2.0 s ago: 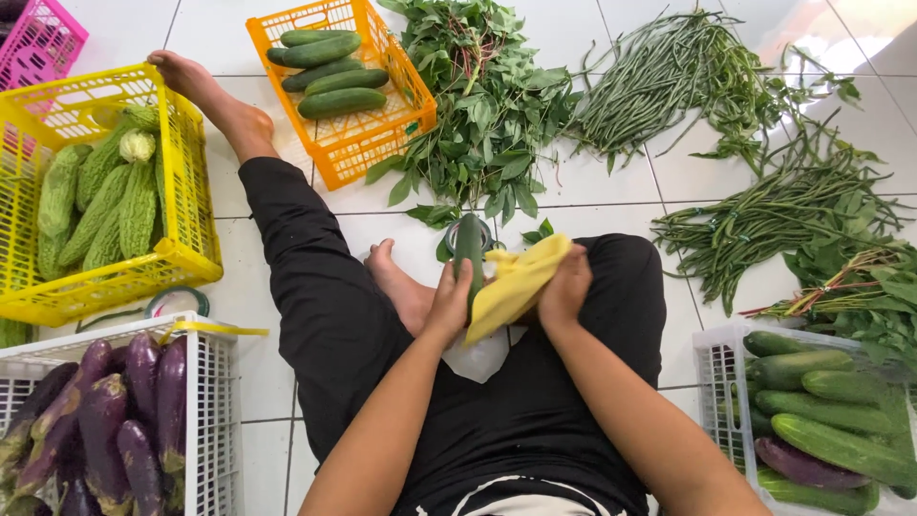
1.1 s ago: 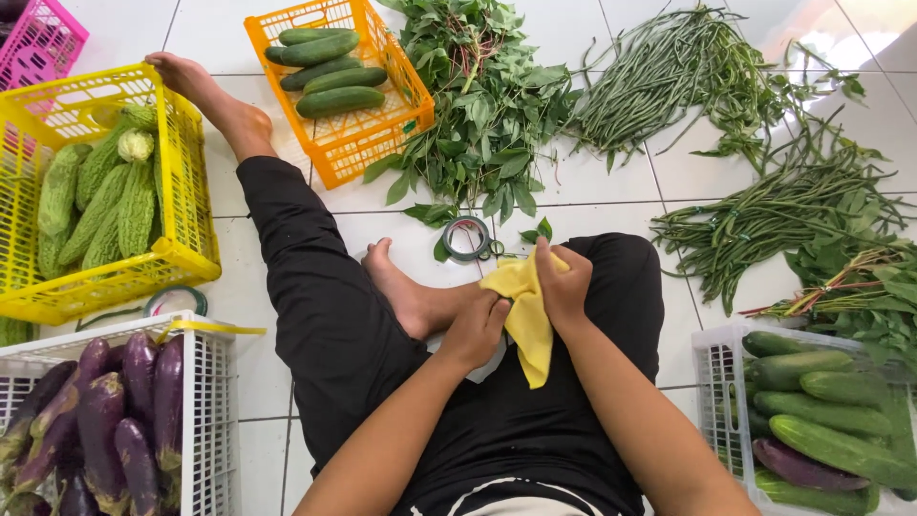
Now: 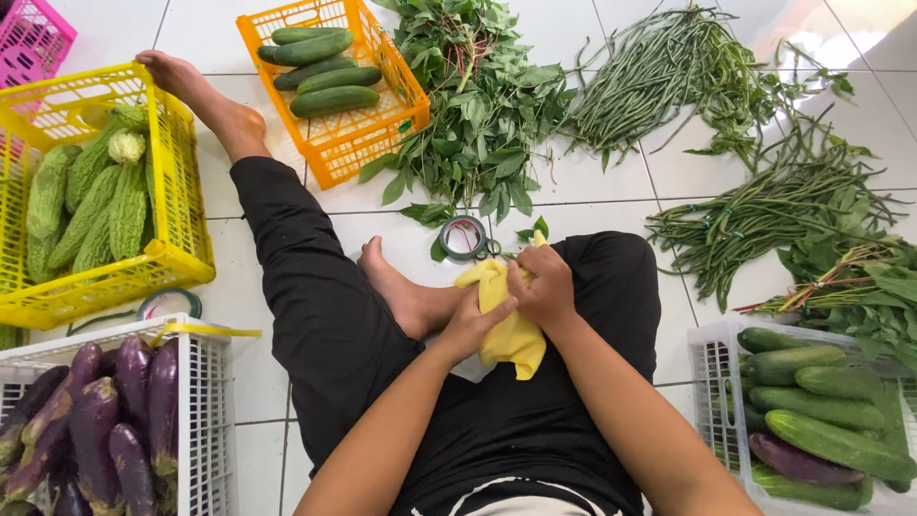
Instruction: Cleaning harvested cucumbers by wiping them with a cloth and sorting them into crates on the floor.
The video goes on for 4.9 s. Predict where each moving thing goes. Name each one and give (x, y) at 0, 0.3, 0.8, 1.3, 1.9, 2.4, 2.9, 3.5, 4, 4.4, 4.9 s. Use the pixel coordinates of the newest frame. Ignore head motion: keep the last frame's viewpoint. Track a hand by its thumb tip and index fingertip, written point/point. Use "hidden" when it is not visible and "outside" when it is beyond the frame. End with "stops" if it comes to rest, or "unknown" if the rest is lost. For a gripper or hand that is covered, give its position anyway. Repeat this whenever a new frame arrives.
green cucumber: hidden hidden (515, 263) (519, 255) hidden hidden (489, 368) (497, 343) (502, 325) (506, 310) (501, 289)
yellow cloth: (510, 315) (520, 313) (507, 285) (511, 286) (505, 299) (528, 308) (521, 316) (519, 309) (540, 300) (556, 288) (567, 252)
left hand: (513, 303)/(509, 288) (521, 321)/(515, 293) (528, 316)/(505, 266) (522, 295)/(503, 267) (519, 295)/(513, 312) (543, 339)/(528, 321) (535, 343)/(529, 334) (529, 333)/(518, 313) (535, 328)/(529, 318) (530, 321)/(526, 311) (514, 309)/(512, 305)
right hand: (509, 263)/(515, 273) (546, 240)/(550, 274) (517, 249)/(515, 266) (536, 241)/(520, 250) (516, 253)/(517, 273) (563, 232)/(552, 272) (519, 247)/(537, 274) (540, 234)/(543, 267) (603, 228)/(567, 253) (641, 230)/(597, 239) (650, 216)/(621, 205)

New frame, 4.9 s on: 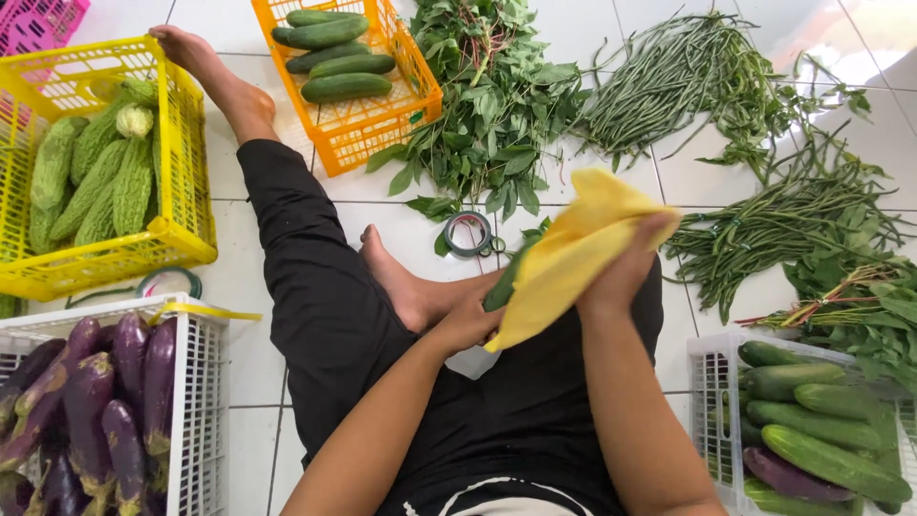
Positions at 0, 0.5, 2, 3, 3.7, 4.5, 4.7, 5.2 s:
green cucumber: (506, 284) (481, 256) (511, 290) (480, 266) (494, 317) (476, 227) (490, 314) (499, 320)
yellow cloth: (576, 251) (512, 284) (535, 277) (548, 254) (519, 282) (457, 264) (500, 249) (535, 303)
left hand: (518, 305)/(516, 301) (493, 273)/(460, 240) (477, 267)/(501, 265) (466, 256)/(476, 252) (463, 262)/(518, 296) (428, 258)/(467, 248) (484, 275)/(510, 286) (493, 281)/(522, 306)
right hand: (664, 219)/(634, 206) (522, 238)/(524, 268) (585, 243)/(572, 247) (594, 228)/(580, 223) (510, 263)/(532, 279) (466, 294)/(453, 262) (507, 267)/(500, 232) (589, 243)/(569, 280)

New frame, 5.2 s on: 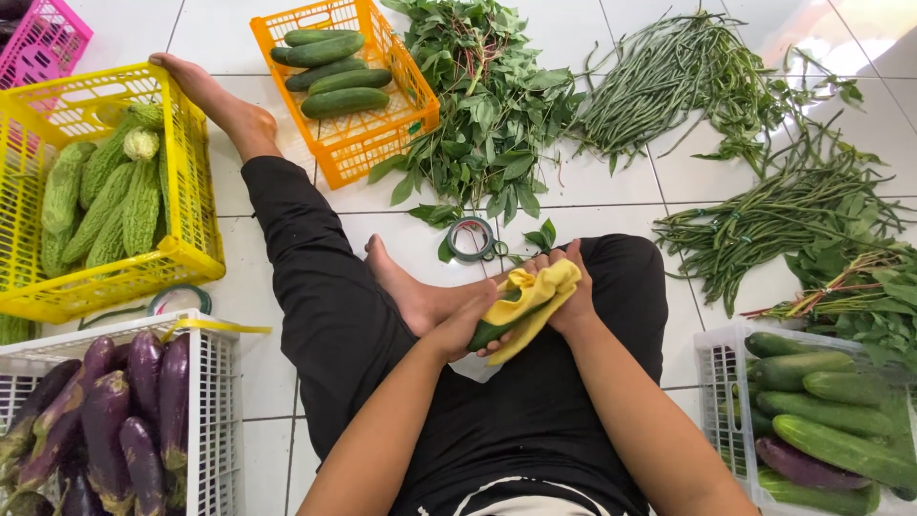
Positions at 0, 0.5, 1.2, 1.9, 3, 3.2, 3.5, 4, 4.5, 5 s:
green cucumber: (499, 321) (493, 308) (487, 301) (488, 314) (500, 285) (490, 283) (463, 270) (473, 266) (454, 261) (511, 287)
yellow cloth: (533, 302) (521, 296) (514, 292) (482, 279) (510, 267) (509, 277) (503, 305) (508, 308) (503, 276) (545, 234)
left hand: (490, 283)/(521, 306) (518, 308)/(498, 293) (511, 294)/(502, 291) (484, 278)/(494, 280) (450, 280)/(525, 314) (499, 288)/(515, 318) (459, 257)/(482, 285) (504, 280)/(491, 283) (469, 253)/(465, 258) (509, 282)/(512, 284)
right hand: (583, 240)/(565, 278) (539, 241)/(536, 265) (527, 245)/(526, 262) (488, 266)/(492, 228) (532, 239)/(522, 272) (528, 248)/(508, 269) (506, 257)/(502, 291) (516, 267)/(499, 268) (534, 249)/(514, 261) (569, 240)/(543, 248)

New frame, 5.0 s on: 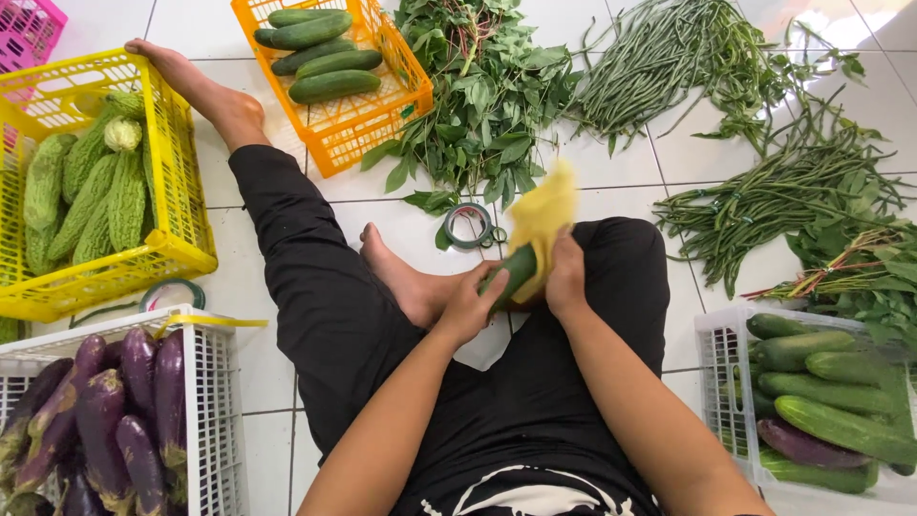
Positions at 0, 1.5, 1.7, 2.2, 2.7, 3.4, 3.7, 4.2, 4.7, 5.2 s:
green cucumber: (509, 277) (511, 286) (512, 294) (520, 286) (498, 264) (470, 235) (452, 274) (508, 282) stops
yellow cloth: (543, 222) (521, 259) (536, 274) (540, 272) (492, 259) (499, 278) (491, 295) (539, 260) (524, 268) (519, 244)
left hand: (507, 271)/(510, 273) (493, 268)/(503, 288) (477, 267)/(508, 283) (481, 267)/(505, 277) (457, 266)/(491, 260) (482, 260)/(465, 245) (465, 253)/(432, 224) (516, 294)/(505, 274) (512, 309)/(489, 288) (515, 292)/(499, 308)
right hand: (567, 228)/(542, 237) (551, 226)/(538, 251) (568, 230)/(549, 250) (570, 217)/(559, 244) (494, 256)/(506, 224) (484, 251)/(489, 271) (476, 269)/(492, 293) (548, 226)/(554, 260) (519, 241)/(532, 266) (535, 236)/(536, 259)

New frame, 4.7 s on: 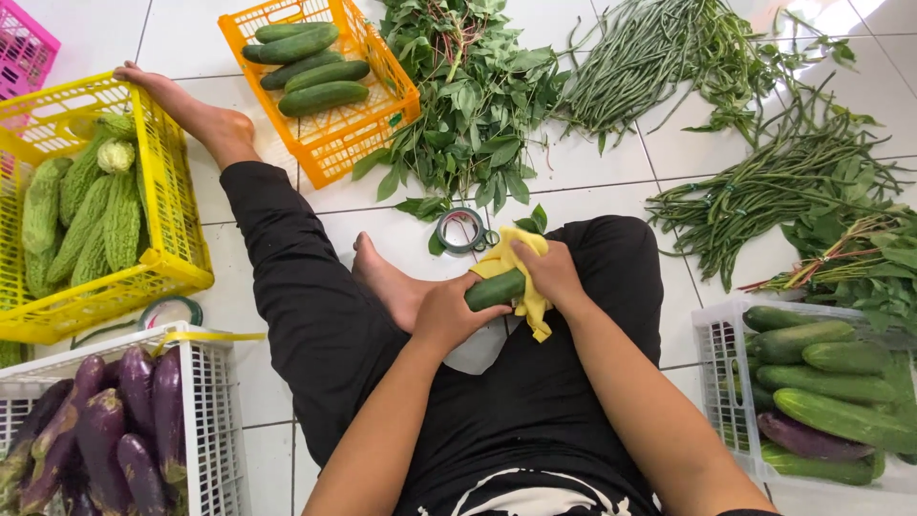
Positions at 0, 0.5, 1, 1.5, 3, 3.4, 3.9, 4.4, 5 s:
green cucumber: (496, 290) (500, 288) (491, 277) (482, 271) (509, 291) (482, 271) (468, 263) (456, 259) (498, 315)
yellow cloth: (519, 271) (511, 247) (515, 254) (508, 250) (520, 271) (511, 308) (500, 338) (513, 279) (509, 278)
left hand: (508, 313)/(484, 292) (509, 295)/(495, 312) (505, 302)/(481, 290) (500, 293)/(477, 286) (521, 315)/(494, 288) (509, 286)/(481, 257) (504, 284)/(474, 267) (467, 255)/(461, 241) (493, 270)/(512, 313)
right hand: (513, 244)/(527, 269) (527, 239)/(529, 261) (541, 224)/(517, 230) (518, 231)/(516, 224) (540, 234)/(533, 251) (513, 244)/(510, 262) (493, 259)/(496, 280) (558, 233)/(540, 238) (512, 249)/(513, 258)

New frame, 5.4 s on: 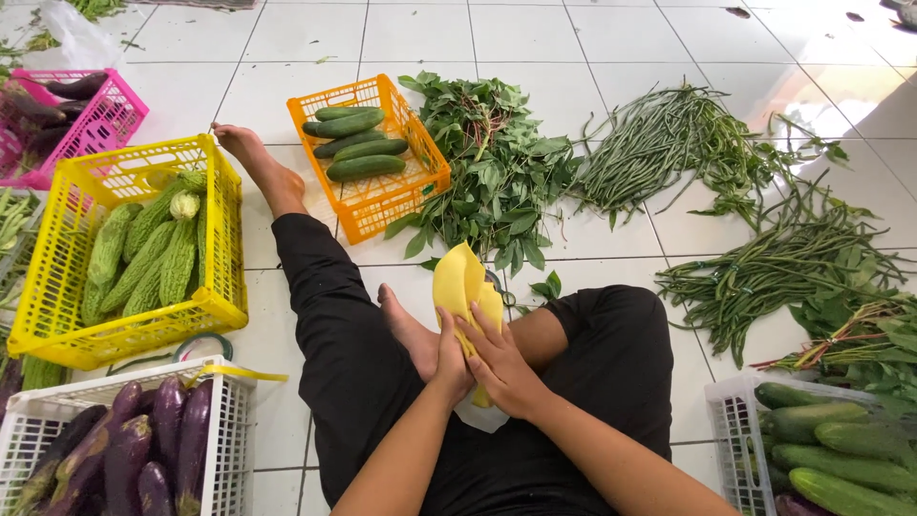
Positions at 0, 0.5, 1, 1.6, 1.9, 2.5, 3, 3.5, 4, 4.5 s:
green cucumber: (513, 363) (521, 362) (506, 364) (490, 366) (491, 372) (493, 385) (491, 383) (492, 372) (492, 365) (510, 306)
yellow cloth: (466, 297) (530, 311) (479, 303) (505, 313) (459, 301) (518, 348) (514, 344) (521, 353) (524, 350) (539, 337)
left hand: (420, 279)/(468, 298) (511, 338)/(539, 350) (440, 312)/(470, 303) (477, 323)/(494, 316) (425, 292)/(367, 293) (513, 345)/(513, 327) (505, 343)/(506, 325) (485, 330)/(512, 335) (487, 318)/(516, 328) (525, 301)/(517, 294)
right hand: (473, 353)/(456, 319) (557, 300)/(551, 270) (466, 373)/(468, 318) (507, 328)/(506, 283) (479, 343)/(464, 316) (524, 301)/(519, 292) (528, 296)/(523, 284) (532, 290)/(522, 312) (528, 291)/(522, 303) (542, 298)/(528, 316)

